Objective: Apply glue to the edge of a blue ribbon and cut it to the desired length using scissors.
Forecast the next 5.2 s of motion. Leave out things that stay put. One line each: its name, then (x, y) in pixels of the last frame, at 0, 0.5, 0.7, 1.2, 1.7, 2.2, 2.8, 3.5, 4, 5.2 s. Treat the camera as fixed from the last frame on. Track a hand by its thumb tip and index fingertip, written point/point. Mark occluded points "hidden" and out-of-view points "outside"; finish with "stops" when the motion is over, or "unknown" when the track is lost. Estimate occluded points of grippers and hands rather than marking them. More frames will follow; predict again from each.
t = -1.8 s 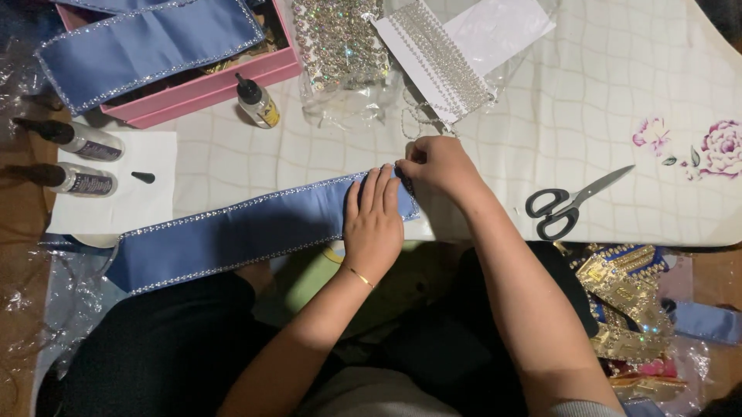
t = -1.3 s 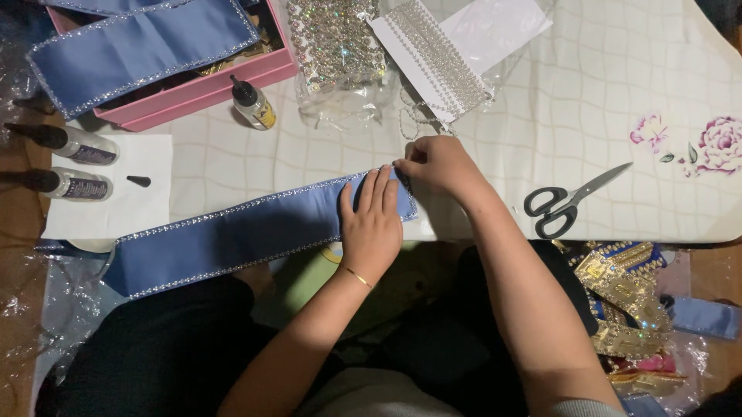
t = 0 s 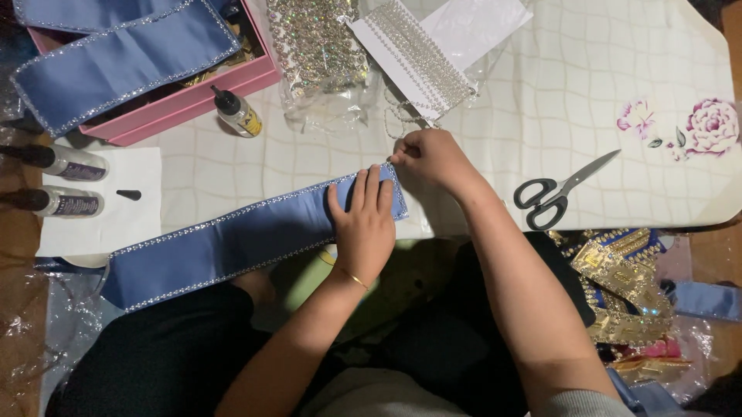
left hand: (382, 207)/(389, 180) (383, 207)/(391, 181) (383, 208)/(390, 181) (382, 205)/(391, 179) (378, 202)/(388, 177) (370, 191)/(385, 165) (367, 187)/(385, 163) (368, 169)/(371, 159) (375, 166)/(371, 152) (368, 162)/(369, 149)

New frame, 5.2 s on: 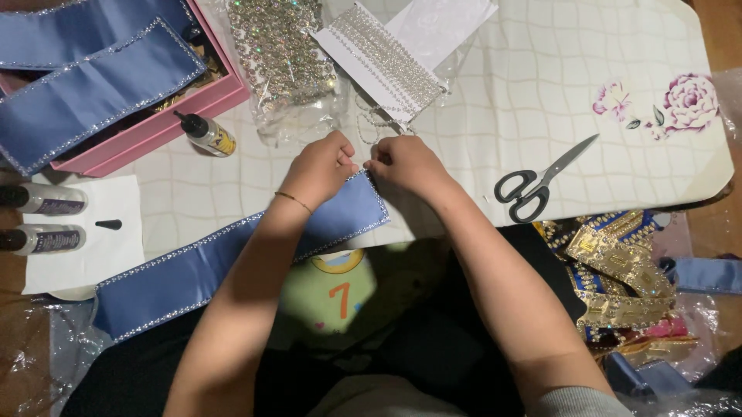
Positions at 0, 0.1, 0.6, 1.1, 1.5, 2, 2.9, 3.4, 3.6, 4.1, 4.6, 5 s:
left hand: (346, 171)/(348, 158) (349, 171)/(349, 157) (351, 172)/(348, 156) (351, 172)/(348, 154) (352, 172)/(349, 154) (353, 172)/(350, 153) (350, 182)/(350, 157) (340, 184)/(351, 159) (338, 181)/(351, 161) (329, 171)/(351, 159) (316, 166)/(331, 159) (341, 206)/(342, 183)

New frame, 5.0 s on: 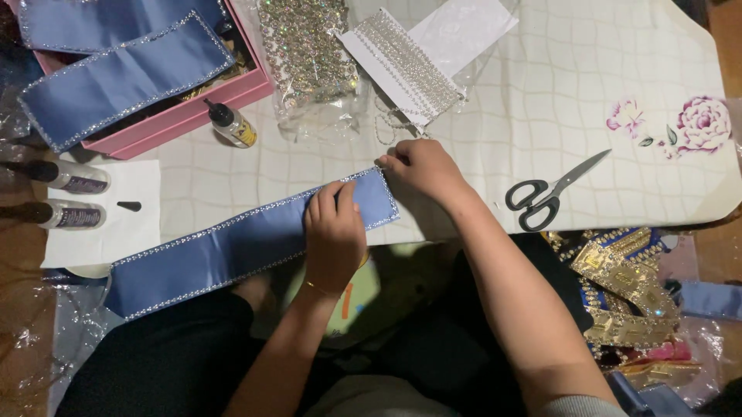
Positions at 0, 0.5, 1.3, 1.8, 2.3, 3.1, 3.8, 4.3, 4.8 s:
left hand: (354, 201)/(355, 178) (333, 205)/(348, 173) (336, 198)/(350, 175) (332, 201)/(346, 171) (332, 200)/(345, 172) (335, 194)/(345, 171) stops
right hand: (383, 160)/(398, 168) (383, 159)/(397, 166) (384, 155)/(399, 164) (384, 156)/(398, 163) (379, 173)/(381, 159) (380, 167)/(378, 160) (377, 169)/(386, 168) stops

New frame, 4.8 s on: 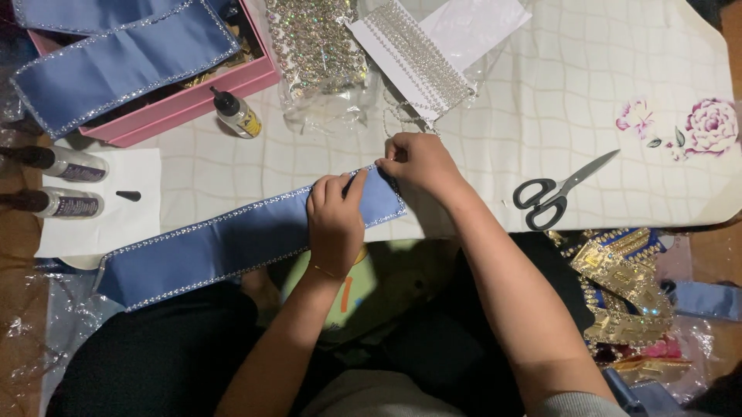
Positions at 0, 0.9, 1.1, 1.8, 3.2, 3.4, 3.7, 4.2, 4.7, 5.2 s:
left hand: (348, 190)/(365, 171) (351, 182)/(368, 170) (351, 186)/(367, 170) (287, 176)/(293, 157) (324, 188)/(319, 125) (313, 195)/(311, 128) (309, 194)/(308, 129) (299, 197)/(290, 132) (284, 197)/(276, 142) (352, 182)/(365, 174)

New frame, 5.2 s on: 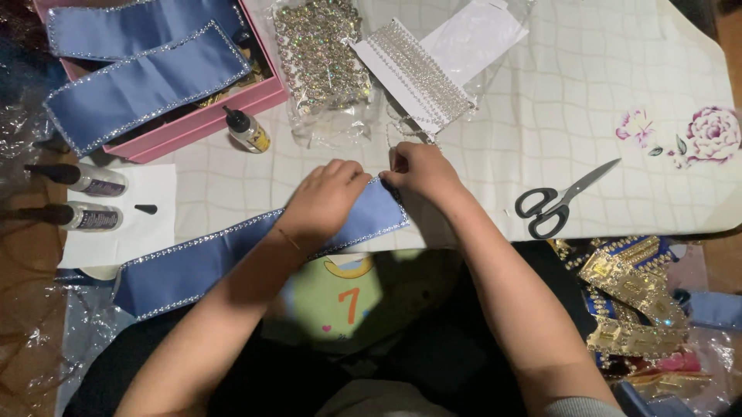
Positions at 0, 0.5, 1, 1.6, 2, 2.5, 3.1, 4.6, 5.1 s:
black-handled scissors: (565, 198) (565, 198) (565, 198) (565, 198) (565, 198) (565, 198) (565, 198) (560, 194) (483, 167)
silver rhinestone strand: (392, 137) (394, 135) (392, 135) (392, 133) (391, 132) (390, 133) (392, 139) (407, 149) (407, 149)
left hand: (355, 191)/(368, 184) (378, 183)/(382, 178) (377, 179)/(382, 174) (377, 183)/(385, 171) (374, 183)/(384, 172) (375, 185)/(383, 172) (374, 187)/(381, 172) (377, 206)/(383, 175) (372, 217)/(391, 176)
right hand: (387, 177)/(398, 173) (388, 177)/(399, 172) (388, 169)/(399, 170) (389, 163)/(401, 166) (390, 163)/(402, 165) (390, 164)/(405, 163) (413, 160)/(416, 149) (552, 231)/(570, 222) (513, 192)/(507, 175)

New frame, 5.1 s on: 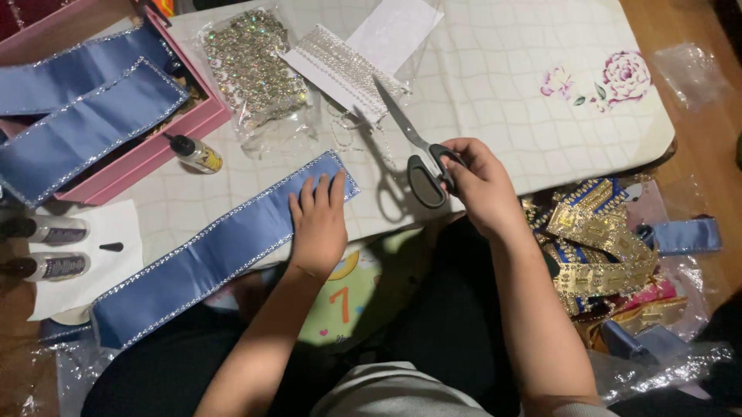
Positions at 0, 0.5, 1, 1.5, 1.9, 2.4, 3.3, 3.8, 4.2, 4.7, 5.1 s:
black-handled scissors: (417, 145) (363, 121) (366, 123) (371, 118) stops
left hand: (330, 212)/(339, 170) (319, 197)/(330, 172) (301, 161)/(302, 134) (301, 146)/(298, 124) (298, 145)/(297, 123) (293, 145)/(304, 122) stops
right hand: (448, 162)/(440, 148) (389, 126)/(380, 116) (396, 121)/(384, 107) (348, 155)/(333, 145) (334, 158)/(341, 155) (331, 165)/(342, 155) (340, 163)/(336, 156) (326, 164)/(339, 155) (326, 167)/(340, 157) stops

